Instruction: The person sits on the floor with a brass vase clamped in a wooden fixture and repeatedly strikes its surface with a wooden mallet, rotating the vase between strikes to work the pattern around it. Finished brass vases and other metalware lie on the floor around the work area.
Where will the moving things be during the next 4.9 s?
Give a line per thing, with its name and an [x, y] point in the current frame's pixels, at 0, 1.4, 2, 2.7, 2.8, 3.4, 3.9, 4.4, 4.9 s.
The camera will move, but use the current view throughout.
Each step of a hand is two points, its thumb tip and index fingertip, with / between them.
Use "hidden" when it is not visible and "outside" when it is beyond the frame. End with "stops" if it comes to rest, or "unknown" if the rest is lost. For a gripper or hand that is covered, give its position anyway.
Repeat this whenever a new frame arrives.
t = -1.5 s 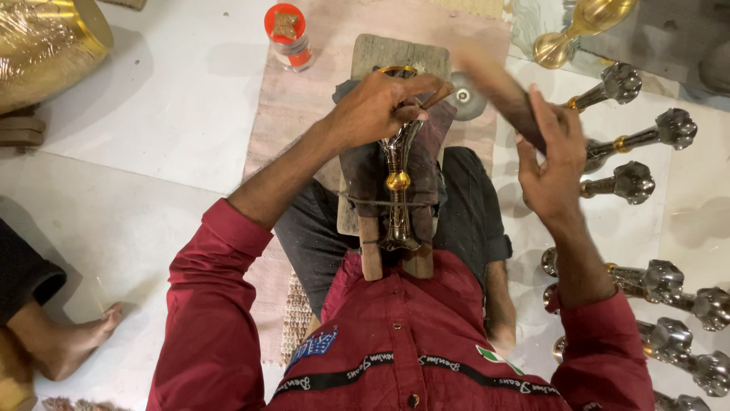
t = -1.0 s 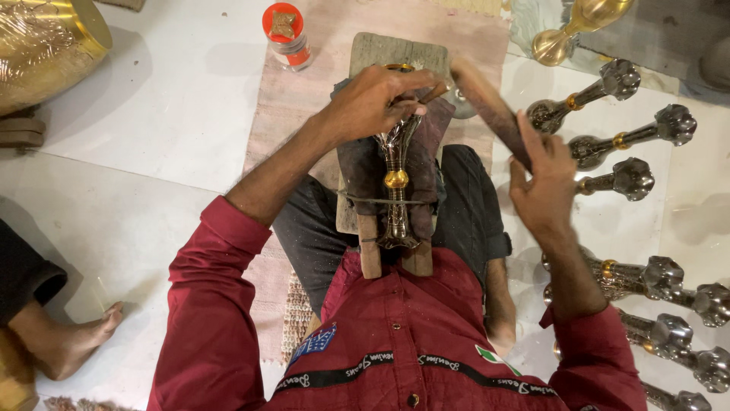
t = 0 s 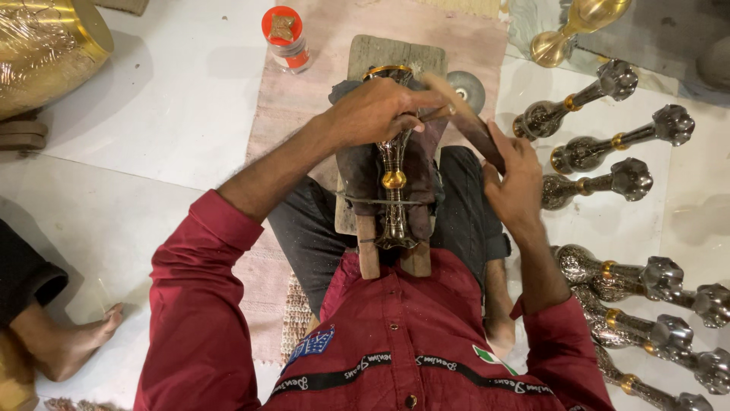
wooden mallet stick: [470, 123] [544, 139] [494, 149] [459, 124] [456, 111] [435, 114] [434, 116] [438, 118] [442, 111]
small engraving chisel: [431, 114] [439, 118] [436, 117] [383, 127] [385, 131] hidden hidden hidden hidden
left hand: [424, 129]/[448, 101] [423, 128]/[459, 104] [426, 121]/[458, 104] [394, 132]/[389, 114] [393, 134]/[388, 115] [382, 142]/[379, 131] [377, 144]/[377, 126] [383, 142]/[382, 131] [380, 143]/[384, 128]
right hand: [488, 166]/[493, 122] [513, 176]/[552, 141] [501, 190]/[516, 150] [495, 156]/[480, 119] [495, 148]/[481, 106] [484, 122]/[450, 98] [482, 128]/[451, 97] [477, 139]/[459, 99] [480, 138]/[471, 98]

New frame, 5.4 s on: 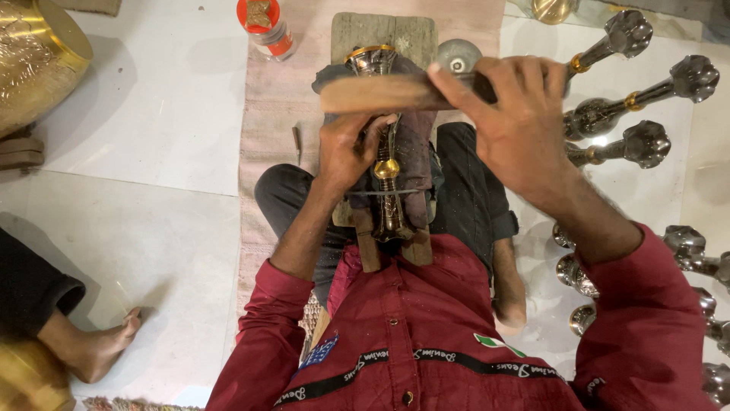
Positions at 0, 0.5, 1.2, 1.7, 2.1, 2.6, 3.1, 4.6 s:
wooden mallet stick: [433, 91] [437, 86] [467, 85] [438, 94] [439, 77] [433, 72] [434, 69] [441, 85]
small engraving chisel: hidden hidden [378, 114] [382, 110] [385, 106] [388, 103] [390, 101] [369, 106]
right hand: [479, 99]/[440, 79] [481, 103]/[443, 76] [498, 95]/[459, 70] [489, 97]/[440, 84] [475, 108]/[462, 61] [469, 104]/[449, 58] [473, 100]/[453, 61] [477, 114]/[454, 76]

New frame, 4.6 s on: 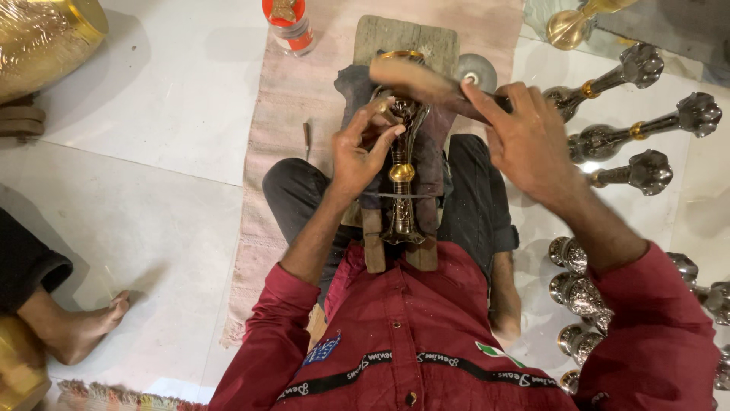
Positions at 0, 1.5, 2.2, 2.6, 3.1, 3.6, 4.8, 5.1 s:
wooden mallet stick: [454, 96] [456, 56] [461, 60] [470, 53] [482, 58] [483, 88] [488, 99] [479, 122]
small engraving chisel: [382, 110] [388, 108] [392, 108] [395, 108] [397, 109] [395, 114] [405, 108] [398, 104]
left hand: [399, 130]/[390, 97] [401, 127]/[394, 95] [404, 127]/[399, 101] [403, 128]/[402, 93] [402, 130]/[404, 95] [404, 129]/[406, 111] [400, 129]/[409, 100] [407, 128]/[409, 91]
right hand: [487, 128]/[468, 89] [499, 99]/[483, 43] [506, 102]/[487, 47] [508, 97]/[503, 33] [514, 107]/[511, 39] [531, 96]/[487, 72] [533, 124]/[501, 83] [493, 163]/[499, 115]

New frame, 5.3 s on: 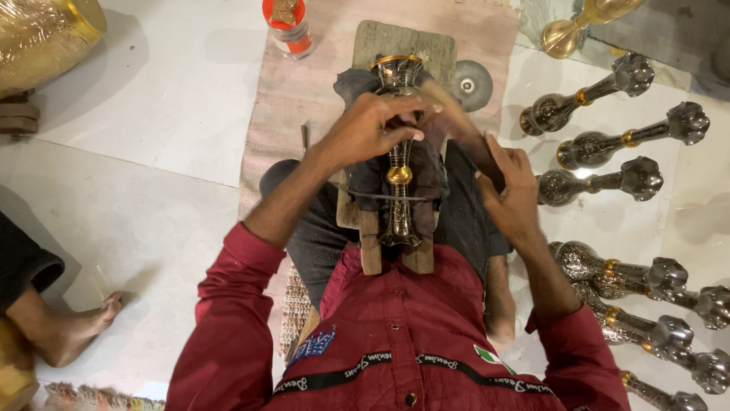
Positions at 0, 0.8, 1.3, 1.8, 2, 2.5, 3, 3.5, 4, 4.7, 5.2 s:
wooden mallet stick: [468, 137] [524, 128] [542, 124] [561, 118] [535, 129] [542, 141] [526, 143] [473, 139] [470, 134] [503, 81] [497, 86]
small engraving chisel: [417, 118] [434, 116] [438, 116] [439, 117] [441, 118] [441, 120] [441, 122] [407, 106] [404, 125] [410, 128] [411, 128]
left hand: [418, 138]/[433, 105] [419, 130]/[445, 99] [425, 133]/[449, 99] [426, 135]/[452, 102] [424, 137]/[454, 105] [427, 138]/[455, 107] [427, 139]/[454, 108] [406, 129]/[413, 90] [405, 146]/[412, 111] [406, 146]/[421, 115] [409, 148]/[423, 118]
right hand: [481, 176]/[490, 134] [510, 161]/[538, 114] [519, 163]/[552, 120] [520, 162]/[549, 128] [519, 164]/[550, 123] [518, 168]/[552, 129] [515, 174]/[541, 136] [480, 182]/[491, 142] [485, 175]/[490, 133] [504, 137]/[519, 76] [496, 136]/[511, 80]

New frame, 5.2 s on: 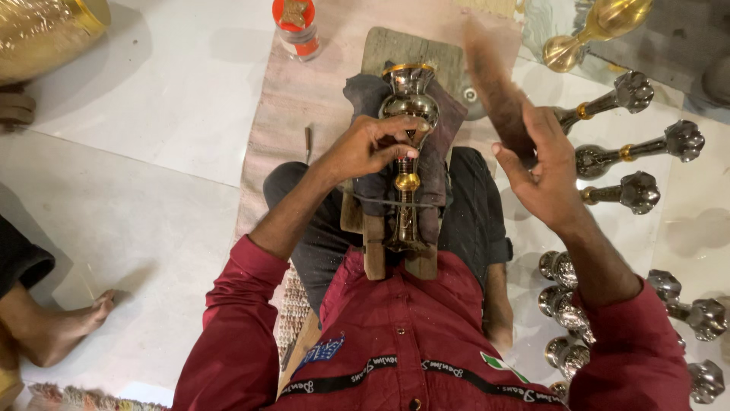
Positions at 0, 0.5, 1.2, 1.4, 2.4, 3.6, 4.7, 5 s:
wooden mallet stick: [502, 97] [510, 98] [511, 108] [481, 129] [467, 142] [541, 121] [398, 268] [380, 282]
small engraving chisel: [414, 135] [413, 138] [431, 132] [428, 134] [438, 135] [444, 132] [388, 189] [381, 190]
left hand: [411, 154]/[426, 124] [410, 158]/[425, 130] [425, 155]/[440, 122] [423, 154]/[439, 119] [430, 156]/[448, 123] [431, 153]/[449, 124] [406, 202]/[393, 176] [398, 203]/[385, 178]
right hand: [499, 145]/[517, 92] [502, 148]/[524, 95] [503, 157]/[520, 110] [497, 162]/[495, 121] [479, 185]/[480, 140] [497, 167]/[534, 128] [423, 264]/[420, 244] [412, 266]/[415, 253]

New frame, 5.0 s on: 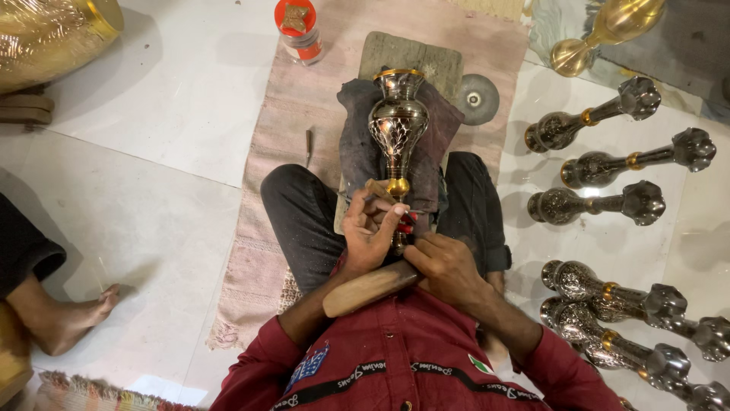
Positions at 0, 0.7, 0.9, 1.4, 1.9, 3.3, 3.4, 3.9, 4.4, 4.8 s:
wooden mallet stick: [379, 285] [380, 265] [371, 268] [394, 264] [383, 262] [399, 252] [444, 212] [475, 144] [492, 109] [484, 66]
small engraving chisel: [382, 194] [371, 192] [368, 194] [381, 193] [371, 188] [367, 182] [362, 153] [429, 91] stops
left hand: [398, 207]/[386, 181] [392, 202]/[374, 180] [389, 206]/[370, 183] [398, 206]/[386, 186] [390, 202]/[376, 179] [384, 196]/[374, 178] [383, 168]/[373, 154] [428, 115]/[432, 72] [428, 110]/[430, 71] [426, 107]/[422, 77]
right hand: [412, 270]/[415, 257] [409, 258]/[412, 248] [410, 262]/[406, 250] [413, 257]/[414, 248] [403, 260]/[407, 244] [411, 267]/[416, 244] [431, 241]/[442, 232] [488, 183]/[503, 143] [527, 138]/[531, 114] [520, 91]/[525, 72]

